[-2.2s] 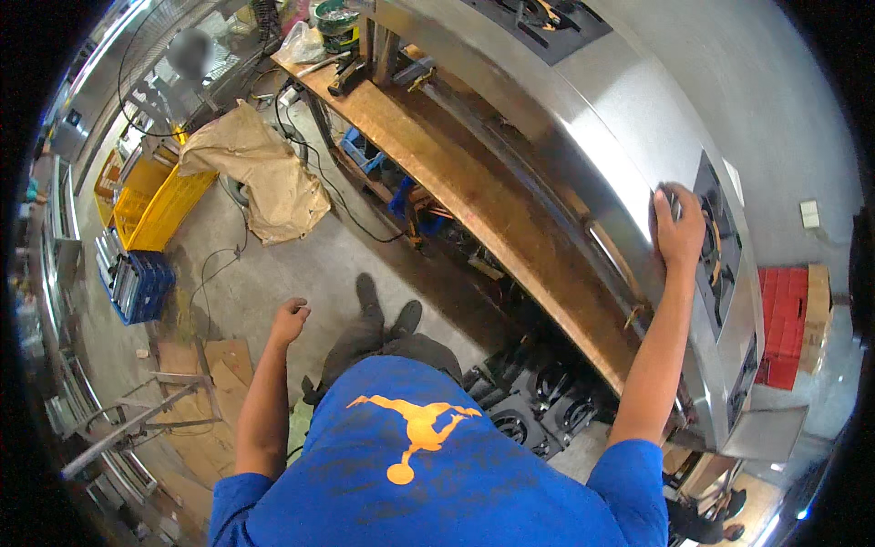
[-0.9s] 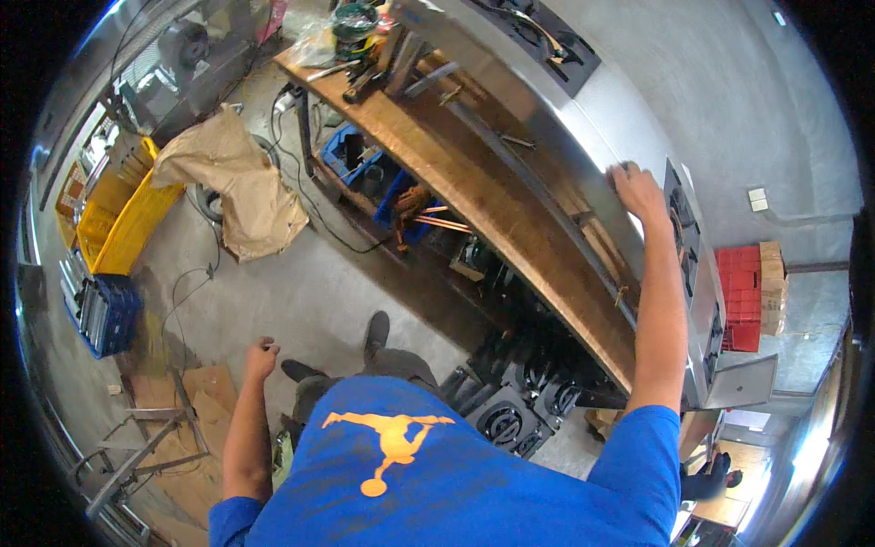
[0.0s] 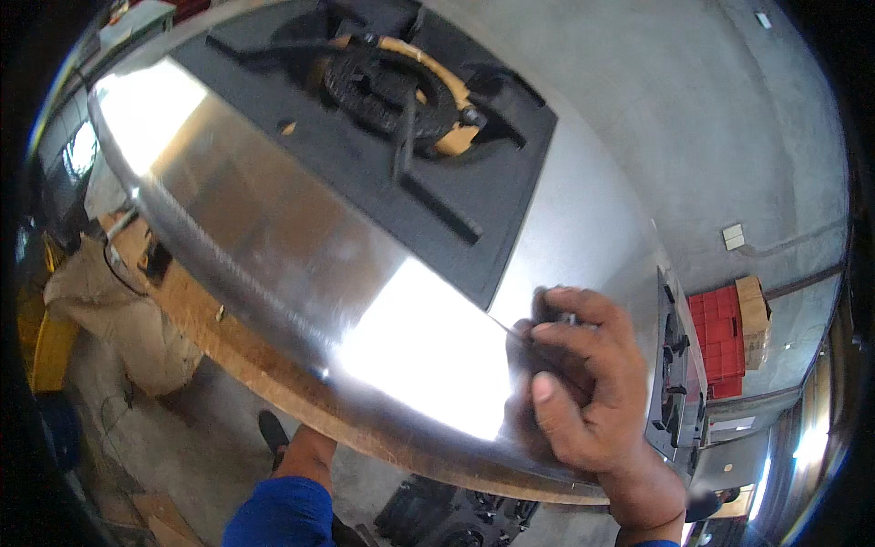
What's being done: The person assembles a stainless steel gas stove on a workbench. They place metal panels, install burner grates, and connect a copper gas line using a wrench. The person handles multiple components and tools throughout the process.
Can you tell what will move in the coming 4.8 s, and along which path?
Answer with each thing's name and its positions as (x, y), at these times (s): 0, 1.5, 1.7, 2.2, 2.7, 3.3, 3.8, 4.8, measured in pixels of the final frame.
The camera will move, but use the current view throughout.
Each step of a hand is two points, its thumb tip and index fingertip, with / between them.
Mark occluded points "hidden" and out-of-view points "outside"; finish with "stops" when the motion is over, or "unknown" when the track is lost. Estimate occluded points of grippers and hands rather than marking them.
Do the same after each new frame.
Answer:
black square burner assembly with grate: (390, 109) (390, 109) (390, 109) (390, 109) (379, 116) (409, 87) (386, 104) (699, 150)
copper gas tube with end nuts: hidden outside hidden (574, 102) (460, 126) (531, 68) (485, 128) (800, 186)
left hand: (360, 384)/(357, 371) outside unknown
right hand: (539, 380)/(541, 333) (585, 276)/(593, 255) (645, 430)/(590, 333) (609, 194)/(605, 174) (455, 141)/(470, 134) (557, 87)/(560, 95) (476, 134)/(491, 139) (798, 274)/(786, 253)

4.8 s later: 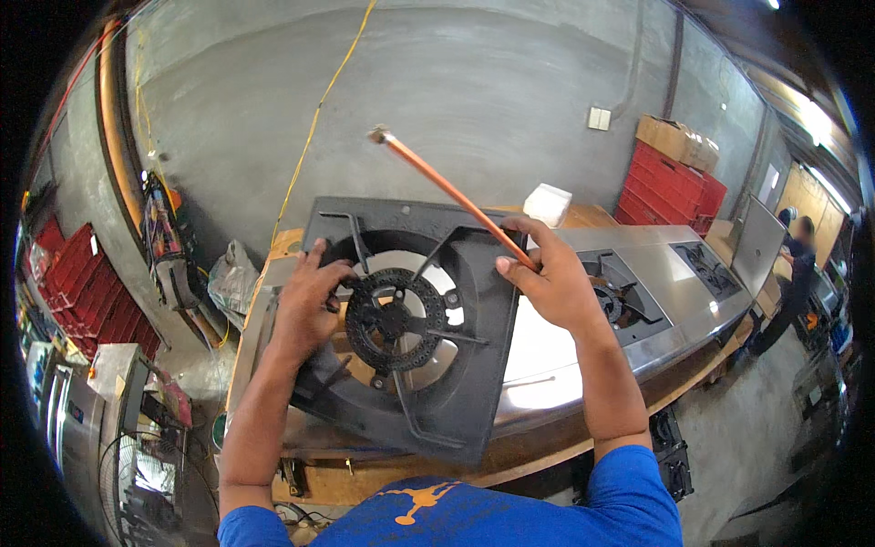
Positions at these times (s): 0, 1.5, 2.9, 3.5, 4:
black square burner assembly with grate: (394, 323) (527, 293) (507, 324) (501, 329) (498, 328)
copper gas tube with end nuts: (472, 209) (593, 194) (639, 292) (637, 303) (639, 306)
left hand: (326, 302)/(346, 272) (480, 242)/(475, 226) (559, 322)/(553, 294) (567, 315)/(563, 294) (567, 309)/(558, 300)
right hand: (497, 263)/(510, 233) (609, 233)/(604, 215) (649, 297)/(645, 285) (642, 311)/(639, 300) (643, 311)/(638, 301)

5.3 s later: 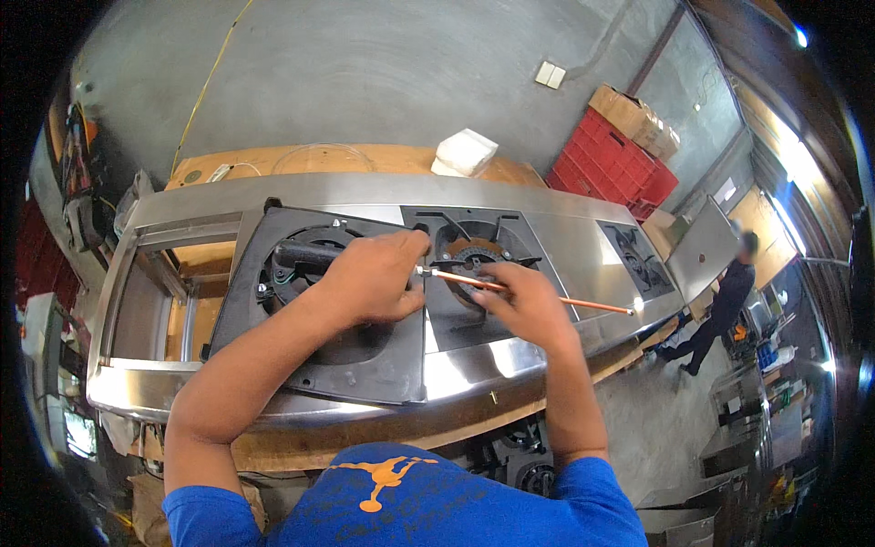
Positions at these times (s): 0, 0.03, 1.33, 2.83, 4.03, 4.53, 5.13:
copper gas tube with end nuts: (533, 294) (534, 295) (531, 274) (528, 283) (535, 287) (527, 283) (525, 279)
left hand: (417, 289)/(414, 252) (416, 289)/(414, 251) (416, 274)/(417, 230) stops
right hand: (481, 297)/(486, 277) (469, 296)/(473, 275) (440, 275)/(439, 263) stops

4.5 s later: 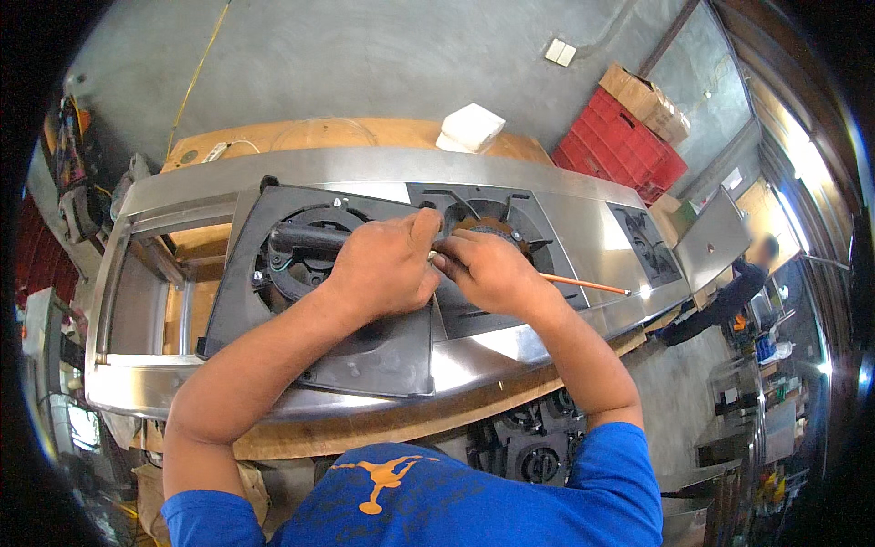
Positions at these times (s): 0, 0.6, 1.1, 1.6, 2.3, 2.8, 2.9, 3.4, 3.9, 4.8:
left hand: (426, 263)/(426, 224) (426, 261)/(428, 224) (427, 265)/(431, 221) (426, 262)/(429, 222) (436, 275)/(448, 227) (173, 457)/(158, 451) (210, 478)/(200, 475) (175, 431)/(167, 428) (189, 433)/(175, 425) (163, 426)/(154, 417)
right hand: (444, 270)/(443, 252) (443, 265)/(449, 253) (454, 273)/(449, 257) (442, 267)/(444, 248) (466, 266)/(459, 231) (470, 295)/(471, 283) (468, 288)/(470, 276) (523, 282)/(530, 272) (542, 279)/(550, 270) (546, 277)/(553, 271)

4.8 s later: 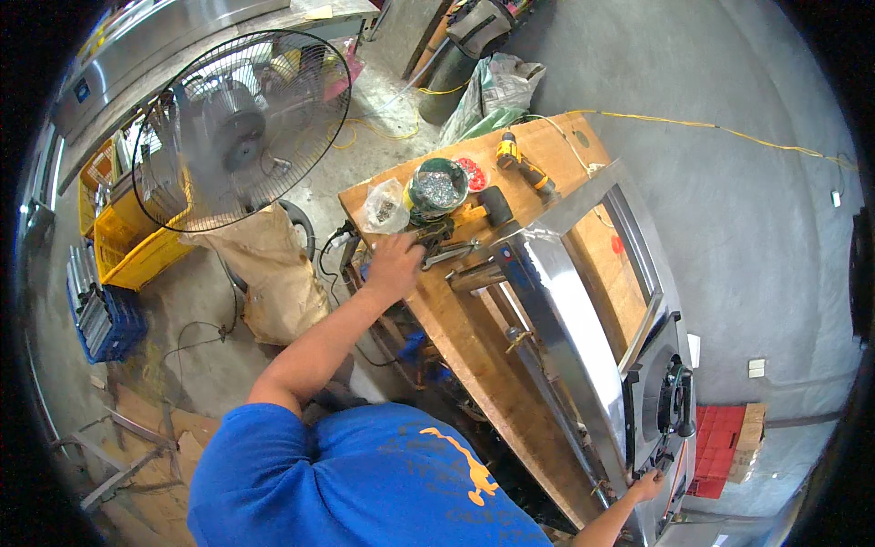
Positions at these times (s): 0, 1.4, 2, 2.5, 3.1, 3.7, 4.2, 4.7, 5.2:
dark open-end wrench: (444, 252) hidden (410, 239) (498, 312) (696, 417) (698, 407) (703, 406) (704, 408) (702, 432)
silver combination wrench: (455, 250) hidden (422, 239) (548, 335) (699, 481) (711, 475) (713, 476) (714, 478) (709, 469)
left hand: (419, 265)/(420, 250) (437, 265)/(432, 257) (385, 261)/(383, 250) (485, 339)/(470, 335) (680, 439)/(677, 436) (701, 418)/(700, 414) (712, 416)/(714, 404) (721, 411)/(722, 395) (717, 433)/(727, 408)
right hand: (655, 470)/(657, 471) (651, 462)/(652, 464) (651, 465)/(653, 466) (649, 463)/(650, 458) (688, 472)/(698, 462) (700, 461)/(713, 457) (697, 462)/(710, 459) (700, 463)/(711, 460) (695, 459)/(686, 459)

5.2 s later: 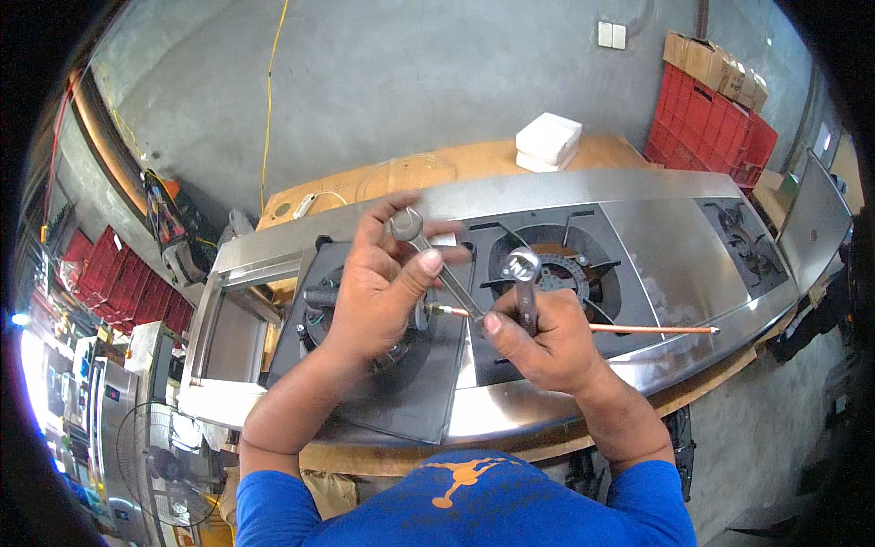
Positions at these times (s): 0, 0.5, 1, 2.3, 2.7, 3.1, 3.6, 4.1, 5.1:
dark open-end wrench: (444, 273) (448, 320) (420, 268) (438, 287) (438, 284) (439, 286) (441, 286) (446, 277) (443, 271)
silver combination wrench: (526, 301) (550, 303) (565, 312) (434, 381) (468, 219) (481, 356) (450, 386) (464, 232) (446, 385)
left hand: (433, 251)/(412, 198) (440, 324)/(462, 301) (427, 276)/(429, 253) (431, 307)/(430, 292) (438, 306)/(431, 290) (442, 310)/(426, 291) (440, 312)/(425, 296) (440, 307)/(427, 290) (440, 303)/(435, 284)
right hand: (485, 322)/(498, 328) (520, 296)/(510, 316) (538, 312)/(531, 290) (434, 380)/(423, 364) (454, 235)/(464, 219) (456, 359)/(439, 335) (460, 393)/(434, 383) (451, 257)/(458, 230) (460, 400)/(433, 394)

